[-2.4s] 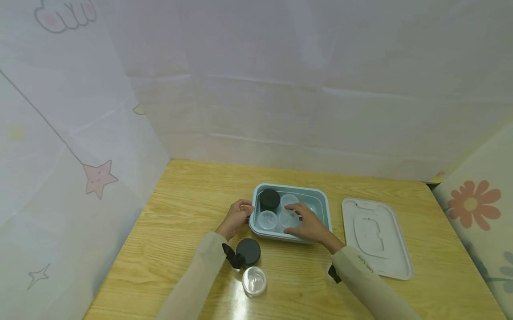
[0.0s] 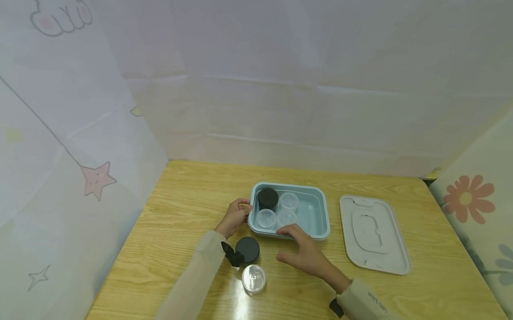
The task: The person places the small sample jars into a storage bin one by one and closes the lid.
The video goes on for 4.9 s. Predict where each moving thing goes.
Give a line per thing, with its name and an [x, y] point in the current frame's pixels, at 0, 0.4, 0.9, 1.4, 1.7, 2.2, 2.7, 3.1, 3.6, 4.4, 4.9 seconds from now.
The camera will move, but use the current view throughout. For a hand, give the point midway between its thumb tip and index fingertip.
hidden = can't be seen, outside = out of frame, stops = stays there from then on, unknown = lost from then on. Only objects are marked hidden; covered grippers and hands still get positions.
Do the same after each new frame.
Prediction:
clear plastic jar: [253, 279] [253, 279] [253, 279] [253, 279] [253, 280] [253, 280] [258, 278] [269, 274] [282, 262] [295, 245] [304, 233]
right hand: [282, 246] [274, 260] [263, 276] [257, 282] [255, 283] [253, 284] [257, 281] [268, 277] [281, 265] [294, 246] [305, 232]

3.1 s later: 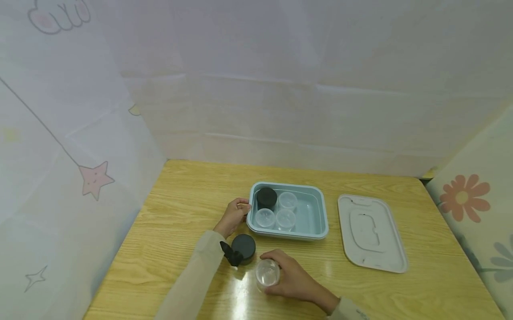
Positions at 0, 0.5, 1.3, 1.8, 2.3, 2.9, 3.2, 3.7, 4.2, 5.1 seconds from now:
clear plastic jar: [268, 273] [281, 262] [294, 244] [303, 232] [310, 219] [314, 208] [313, 205] [313, 201] [310, 204] [306, 205]
right hand: [267, 276] [280, 264] [294, 245] [304, 231] [310, 217] [316, 206] [316, 203] stops

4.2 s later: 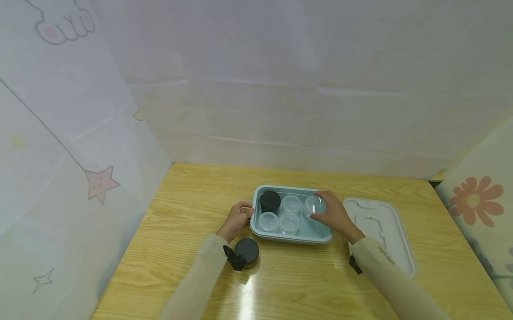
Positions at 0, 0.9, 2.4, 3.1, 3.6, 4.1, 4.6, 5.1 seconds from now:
right hand: [319, 205] [320, 205] [286, 226] [269, 238] [259, 242] [253, 246] [250, 252] [251, 255]

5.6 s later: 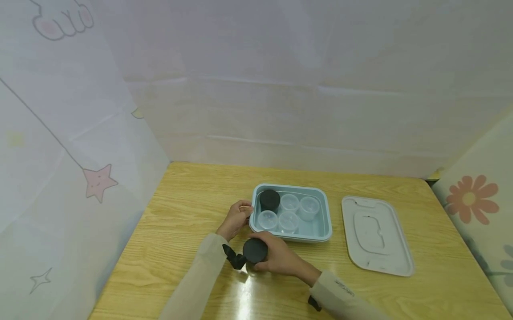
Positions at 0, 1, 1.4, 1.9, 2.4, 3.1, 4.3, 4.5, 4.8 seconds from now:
black jar: [255, 252] [281, 235] [296, 224] [308, 215] [311, 216] [316, 218] [311, 223] stops
right hand: [256, 253] [284, 232] [301, 221] [313, 212] [317, 213] [322, 215] [321, 218] [322, 217] [326, 215]

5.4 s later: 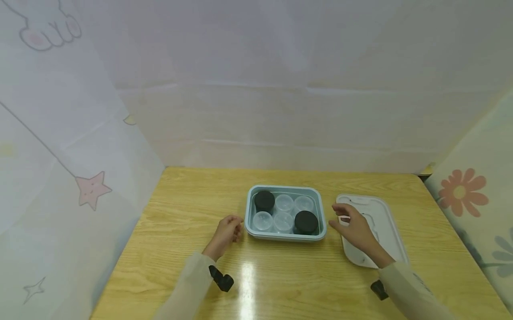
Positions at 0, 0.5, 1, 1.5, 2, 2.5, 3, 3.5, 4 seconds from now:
left hand: [246, 221] [250, 233] [262, 244] [287, 256] [310, 258] [335, 259] [343, 259] [347, 257] [344, 262]
right hand: [338, 215] [355, 217] [370, 218] [382, 220] [391, 214] [399, 204] [396, 205] [390, 206] [391, 211]

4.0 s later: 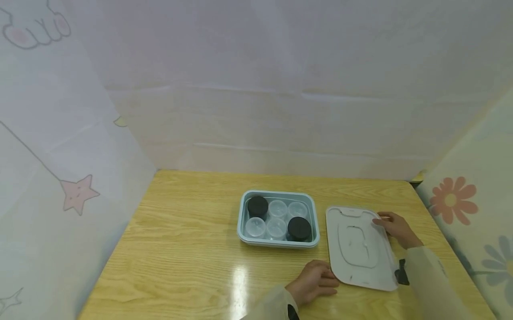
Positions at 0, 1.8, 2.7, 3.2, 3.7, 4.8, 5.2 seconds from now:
white bin lid: [360, 246] [354, 259] [340, 250] [326, 249] [312, 246] [298, 242] [295, 241]
left hand: [337, 269] [324, 276] [307, 263] [288, 254] [271, 246] [259, 242] [256, 242]

